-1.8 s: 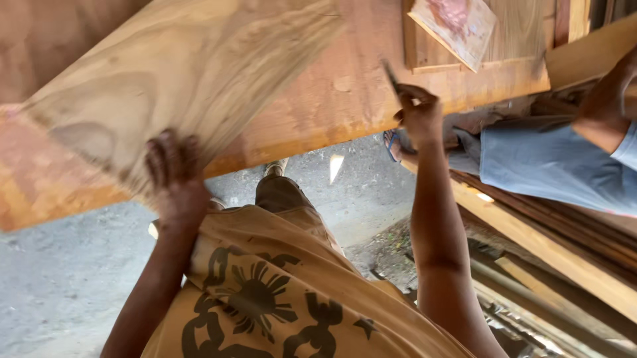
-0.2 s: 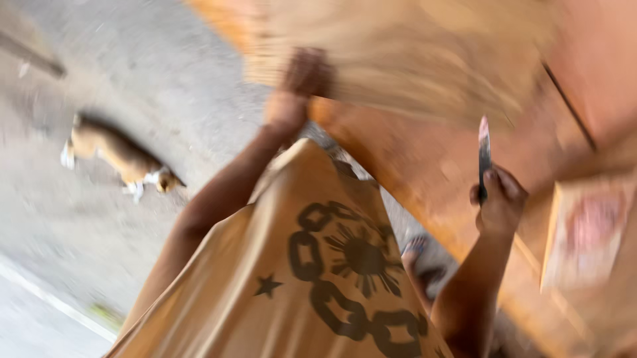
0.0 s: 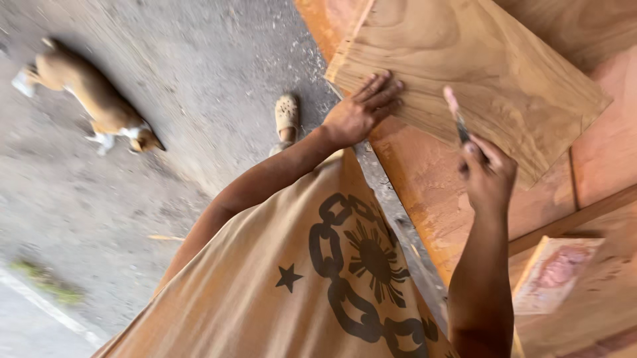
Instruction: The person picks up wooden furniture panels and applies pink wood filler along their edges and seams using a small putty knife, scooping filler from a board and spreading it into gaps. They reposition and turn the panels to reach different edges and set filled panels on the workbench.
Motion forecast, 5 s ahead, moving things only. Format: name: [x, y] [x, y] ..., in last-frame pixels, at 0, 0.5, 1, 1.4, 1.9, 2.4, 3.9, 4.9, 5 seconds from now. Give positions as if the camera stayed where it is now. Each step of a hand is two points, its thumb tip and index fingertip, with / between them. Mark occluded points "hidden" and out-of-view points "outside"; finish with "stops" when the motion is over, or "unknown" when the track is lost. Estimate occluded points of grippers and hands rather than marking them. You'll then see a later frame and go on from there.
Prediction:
small putty knife with dark handle: [462, 127] [393, 60] [398, 31] [392, 49] [396, 54] [392, 32] [380, 70] outside outside
rectangular light wooden panel: [468, 75] [456, 62] [447, 69] [452, 54] [448, 65] [451, 72] [462, 49] [469, 62] [467, 58]
left hand: [379, 116]/[402, 96] [395, 141]/[413, 115] [404, 141]/[420, 117] [407, 143]/[424, 118] [411, 143]/[425, 119] [412, 143]/[426, 119] [413, 147]/[429, 129] [410, 147]/[426, 120] [410, 147]/[427, 121]
right hand: [466, 146]/[468, 136] [410, 75]/[406, 55] [421, 37]/[417, 35] [416, 52]/[405, 44] [417, 49]/[415, 49] [411, 47]/[413, 42] [397, 83]/[408, 79] outside outside

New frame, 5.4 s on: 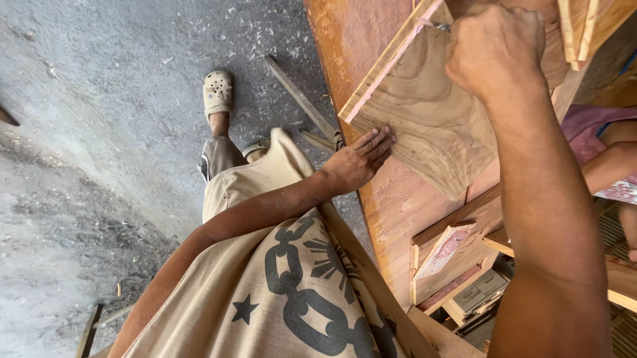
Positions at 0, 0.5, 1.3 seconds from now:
small putty knife with dark handle: [444, 27] [442, 94] [439, 164]
rectangular light wooden panel: [428, 104] [421, 131] [388, 110]
left hand: [374, 168]/[387, 146] [355, 158]/[373, 141] [332, 160]/[371, 153]
right hand: [468, 44]/[470, 42] [464, 147]/[461, 147] [440, 168]/[437, 163]

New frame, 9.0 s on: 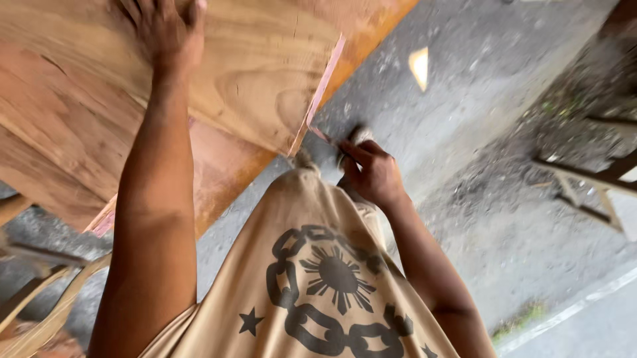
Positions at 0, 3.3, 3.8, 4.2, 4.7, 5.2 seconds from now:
small putty knife with dark handle: [338, 147] [332, 150] [320, 169] [323, 168] [376, 165] [402, 158]
rectangular light wooden panel: [189, 60] hidden hidden hidden [167, 14] [170, 15]
right hand: [349, 159]/[342, 143] [336, 164]/[335, 150] [331, 179]/[327, 165] [338, 181]/[337, 168] [379, 181]/[376, 165] [410, 172]/[406, 157]

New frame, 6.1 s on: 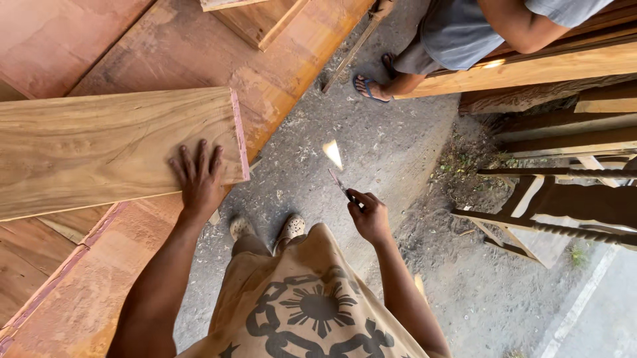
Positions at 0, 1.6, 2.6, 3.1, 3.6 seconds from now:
small putty knife with dark handle: [345, 191] [289, 175] outside outside outside
rectangular light wooden panel: [105, 149] hidden [83, 189] [79, 204] [92, 178]
right hand: [351, 204]/[349, 190] [281, 191]/[285, 178] outside outside outside

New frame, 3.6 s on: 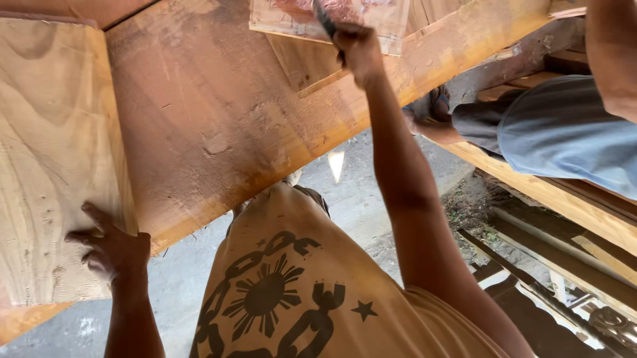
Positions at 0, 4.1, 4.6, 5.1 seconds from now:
small putty knife with dark handle: [326, 22] [170, 268] [151, 283] [169, 273]
rectangular light wooden panel: [55, 159] [132, 217] [127, 209] [123, 200]
left hand: [142, 231]/[81, 204] [122, 208]/[102, 176] unknown
right hand: [331, 29]/[326, 19] [165, 287]/[172, 272] [158, 298]/[156, 286] [165, 290]/[169, 280]

